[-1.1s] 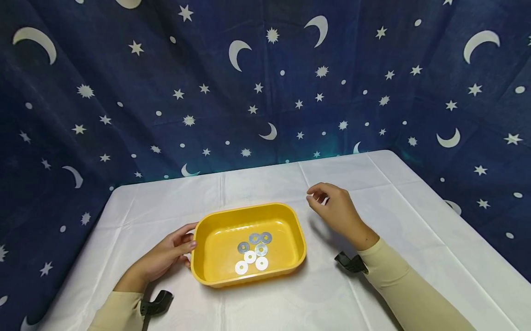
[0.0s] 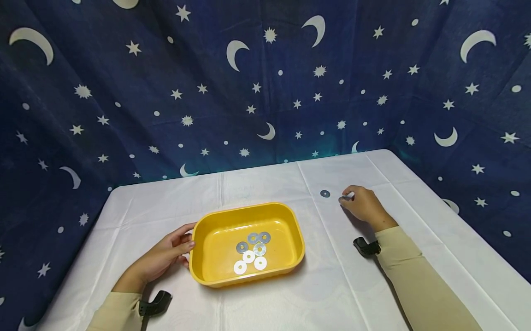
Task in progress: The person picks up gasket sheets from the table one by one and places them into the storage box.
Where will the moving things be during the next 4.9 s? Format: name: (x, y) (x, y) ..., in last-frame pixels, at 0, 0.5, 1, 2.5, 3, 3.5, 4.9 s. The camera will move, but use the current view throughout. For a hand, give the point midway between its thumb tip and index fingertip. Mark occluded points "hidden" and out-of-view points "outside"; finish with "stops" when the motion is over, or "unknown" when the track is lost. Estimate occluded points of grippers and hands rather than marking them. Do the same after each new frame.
flat metal washer: (344, 200) (343, 201) (343, 206) (321, 206) (309, 209) (286, 221) (233, 251)
right hand: (345, 199) (346, 203) (348, 209) (325, 205) (312, 208) (288, 221) (233, 250)

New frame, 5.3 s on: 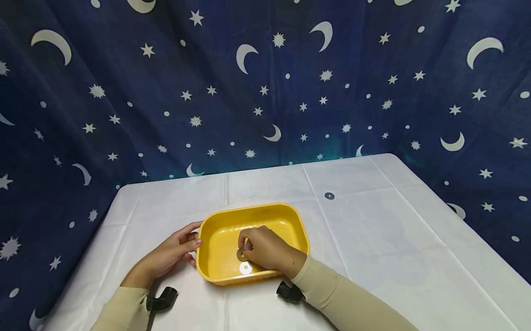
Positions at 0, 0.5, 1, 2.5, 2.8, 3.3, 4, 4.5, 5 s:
flat metal washer: (329, 196) (329, 196) (329, 196) (329, 196) (328, 194) (329, 195) (333, 198) (332, 201) (313, 210)
right hand: (242, 253) (243, 252) (245, 240) (332, 195) (332, 196) (333, 197) (337, 197) (335, 201) (315, 210)

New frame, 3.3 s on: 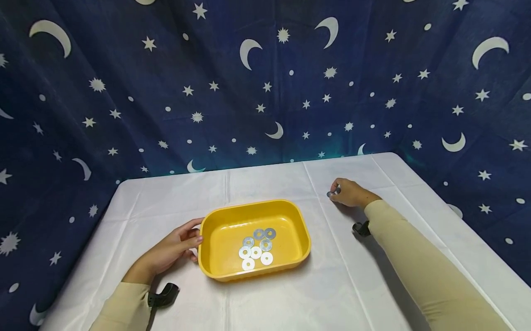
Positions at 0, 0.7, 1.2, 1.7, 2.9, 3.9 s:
flat metal washer: (331, 194) (335, 197) (334, 200) (316, 209) (273, 247) (277, 249)
left hand: (208, 231) (208, 230) (208, 230) (208, 230) (208, 230) (191, 208)
right hand: (334, 196) (339, 195) (337, 200) (318, 209) (272, 246) (307, 200)

